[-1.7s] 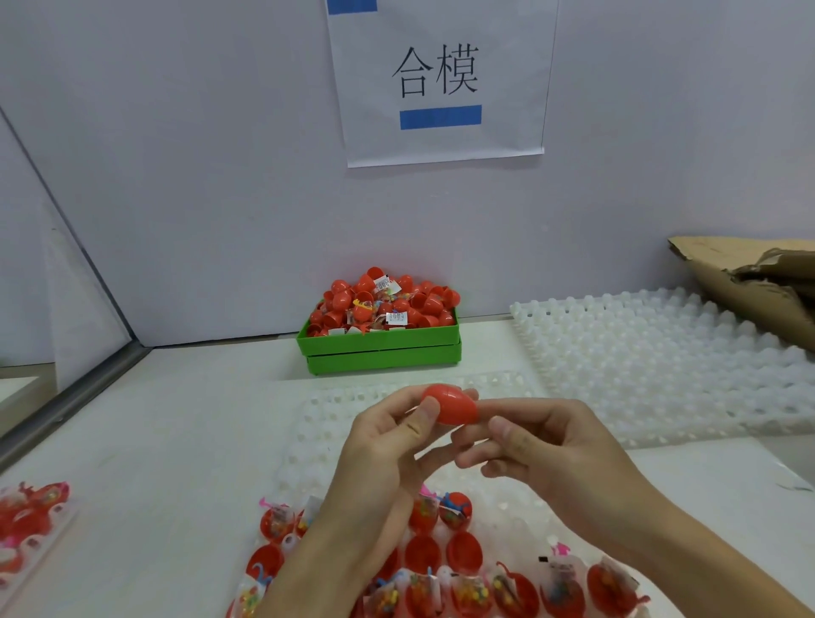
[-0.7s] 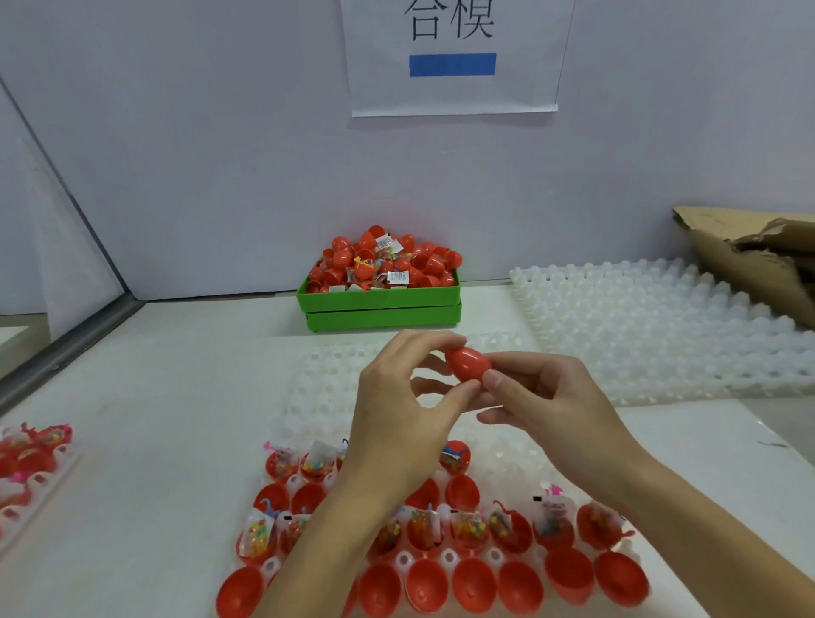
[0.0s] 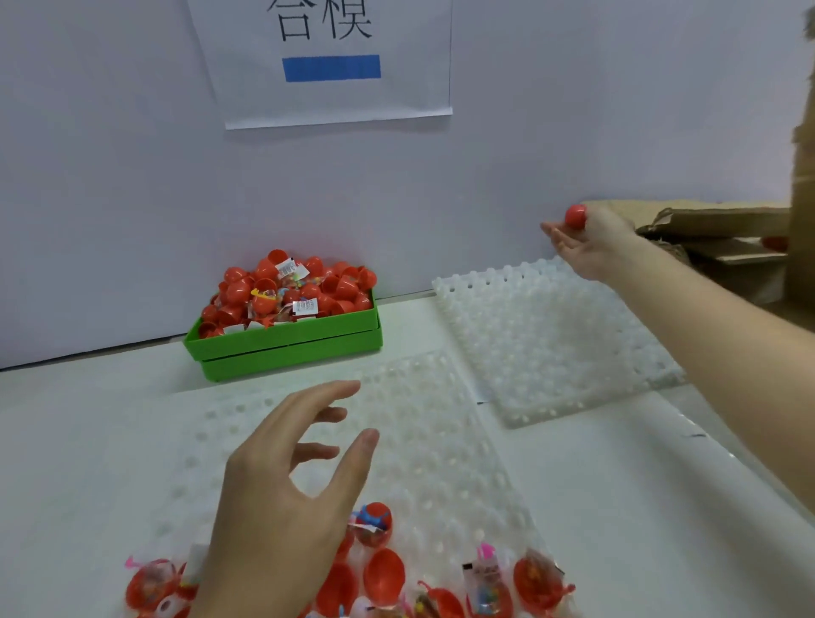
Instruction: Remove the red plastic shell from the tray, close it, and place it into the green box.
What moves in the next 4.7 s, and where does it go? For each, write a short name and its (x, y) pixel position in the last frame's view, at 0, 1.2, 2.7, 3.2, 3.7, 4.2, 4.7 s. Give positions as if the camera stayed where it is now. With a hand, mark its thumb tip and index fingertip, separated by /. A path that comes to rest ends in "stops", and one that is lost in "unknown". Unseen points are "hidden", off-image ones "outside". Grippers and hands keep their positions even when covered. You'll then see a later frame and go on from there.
red plastic egg shell with blue toy: (378, 552) (378, 552) (387, 466) (381, 437) (380, 435) (378, 444) (377, 442)
left hand: (386, 426)/(371, 386) (351, 454)/(370, 459) (369, 452)/(379, 412) (379, 470)/(374, 399) (366, 449)/(380, 405) (371, 455)/(400, 407) (366, 452)/(387, 405)
right hand: (573, 221)/(561, 219) (388, 505)/(361, 477) (388, 469)/(374, 409) (391, 444)/(388, 388) (396, 456)/(394, 399) (391, 462)/(385, 407) (391, 457)/(395, 407)

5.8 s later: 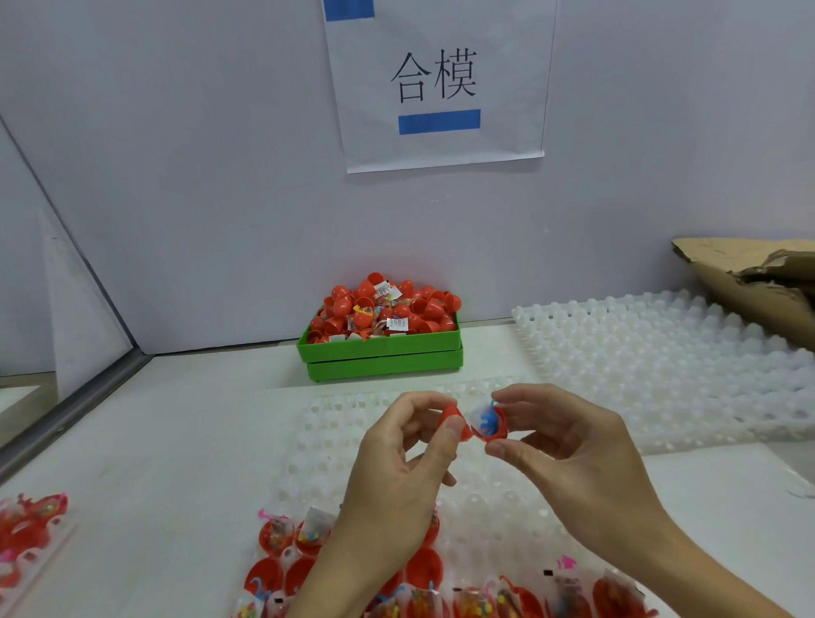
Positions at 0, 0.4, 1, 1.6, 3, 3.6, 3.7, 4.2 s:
red plastic egg shell with blue toy: (474, 423) (479, 428) (479, 433) (480, 432) (480, 435) (486, 438) stops
left hand: (459, 424)/(462, 408) (461, 422)/(480, 407) (466, 424)/(478, 410) (465, 422)/(476, 408) (470, 427)/(479, 411) (475, 431)/(486, 416) (475, 429)/(485, 415) (487, 436)/(495, 425)
right hand: (483, 452)/(492, 406) (486, 454)/(469, 416) (485, 460)/(465, 421) (487, 449)/(472, 430) (490, 449)/(471, 433) (488, 460)/(476, 432) (486, 461)/(479, 432) (490, 457)/(497, 414)

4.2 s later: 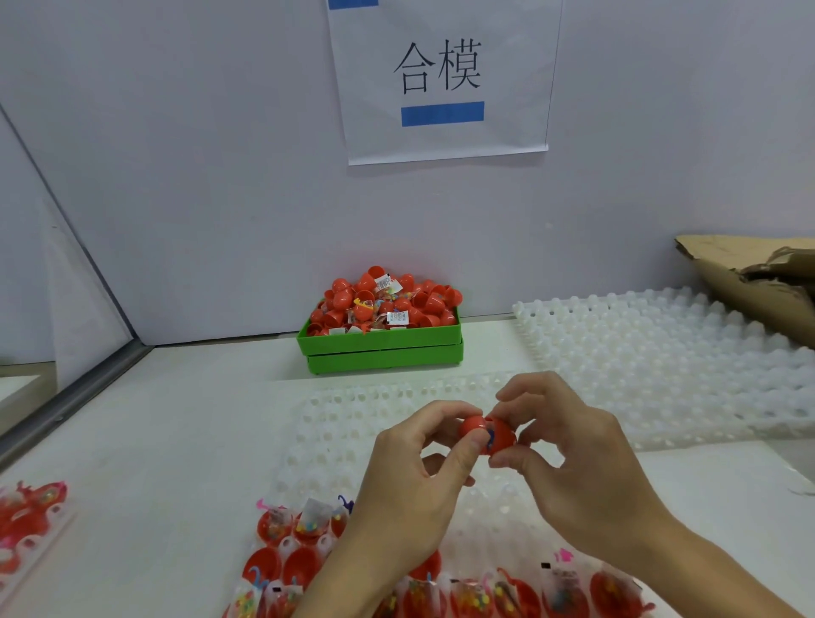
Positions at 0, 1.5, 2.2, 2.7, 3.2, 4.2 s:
left hand: (487, 430)/(495, 418) (486, 460)/(479, 426) (466, 456)/(482, 424) (474, 457)/(487, 428) (462, 456)/(474, 436) (497, 469)/(492, 413)
right hand: (489, 450)/(497, 407) (497, 453)/(476, 422) (487, 452)/(471, 419) (487, 453)/(478, 410) (491, 445)/(470, 417) (481, 449)/(457, 407)

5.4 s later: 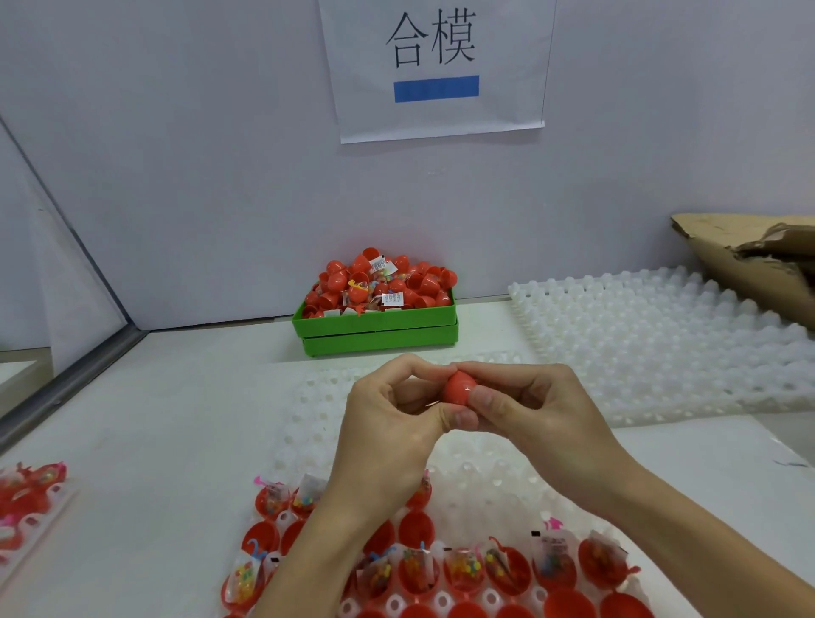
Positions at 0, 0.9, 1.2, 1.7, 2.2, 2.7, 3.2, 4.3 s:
red plastic egg shell with blue toy: (460, 390) (462, 392) (472, 382) (447, 393) (462, 396) (455, 402) (459, 392) (452, 409)
left hand: (472, 414)/(462, 381) (466, 410)/(471, 375) (455, 387)/(469, 364) (471, 407)/(461, 374) (488, 410)/(475, 368) (482, 415)/(468, 369) (485, 400)/(476, 388) (465, 427)/(465, 392)
right hand: (472, 397)/(448, 371) (469, 405)/(451, 372) (488, 397)/(482, 370) (472, 393)/(464, 371) (482, 384)/(441, 405) (468, 391)/(460, 390) (484, 371)/(464, 386) (450, 422)/(456, 401)

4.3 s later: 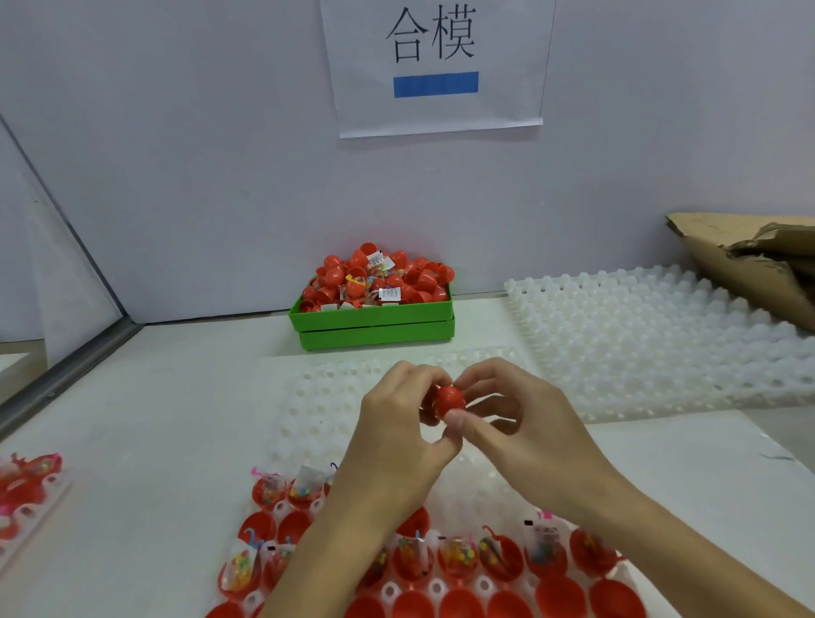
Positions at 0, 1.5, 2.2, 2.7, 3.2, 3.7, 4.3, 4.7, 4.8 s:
red plastic egg shell with pink toy: (415, 516) (415, 516) (415, 516) (412, 492) stops
left hand: (461, 420)/(461, 386) (464, 406)/(463, 395) (444, 459)/(428, 427) (433, 456)/(433, 441) (445, 460)/(418, 456) (431, 466)/(427, 453) (429, 500)/(429, 471) (430, 515)/(427, 464) (431, 512)/(428, 458)
right hand: (447, 415)/(452, 394) (614, 265)/(598, 260) (501, 418)/(476, 414) (498, 424)/(469, 411) stops

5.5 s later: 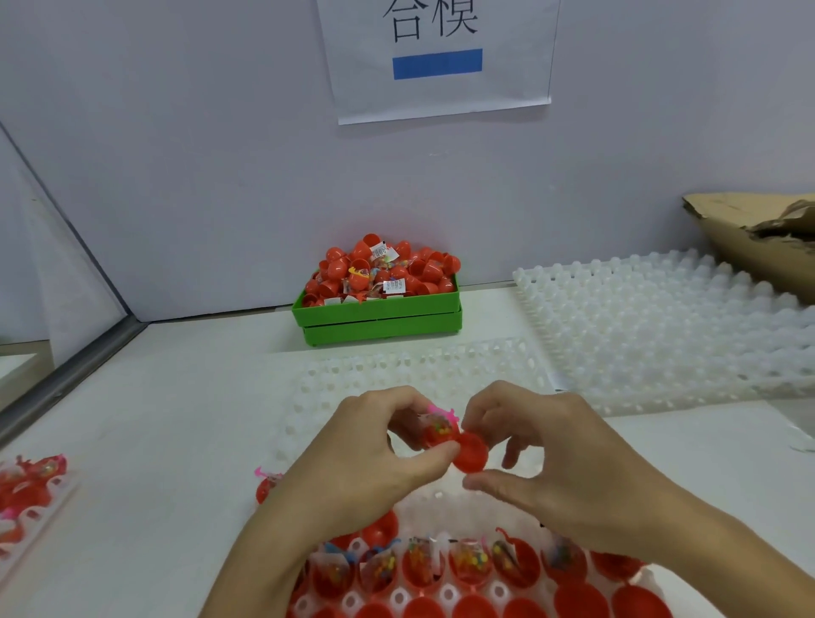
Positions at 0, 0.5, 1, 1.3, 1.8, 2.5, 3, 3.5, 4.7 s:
red plastic egg shell with pink toy: (455, 442) (468, 408) (479, 404) (495, 426) (505, 438) (508, 430) (509, 439) (501, 423) (482, 407)
left hand: (464, 445)/(454, 430) (463, 431)/(438, 404) (475, 422)/(469, 397) (493, 438)/(494, 414) (501, 451)/(499, 406) (498, 444)/(493, 407) (504, 453)/(495, 413) (494, 432)/(489, 407) (483, 421)/(490, 392)
right hand: (460, 481)/(462, 434) (484, 420)/(473, 405) (494, 405)/(476, 380) (486, 414)/(480, 407) (499, 402)/(499, 407) (510, 379)/(509, 381) (514, 404)/(498, 419) (501, 392)/(483, 383) (483, 429)/(475, 400)

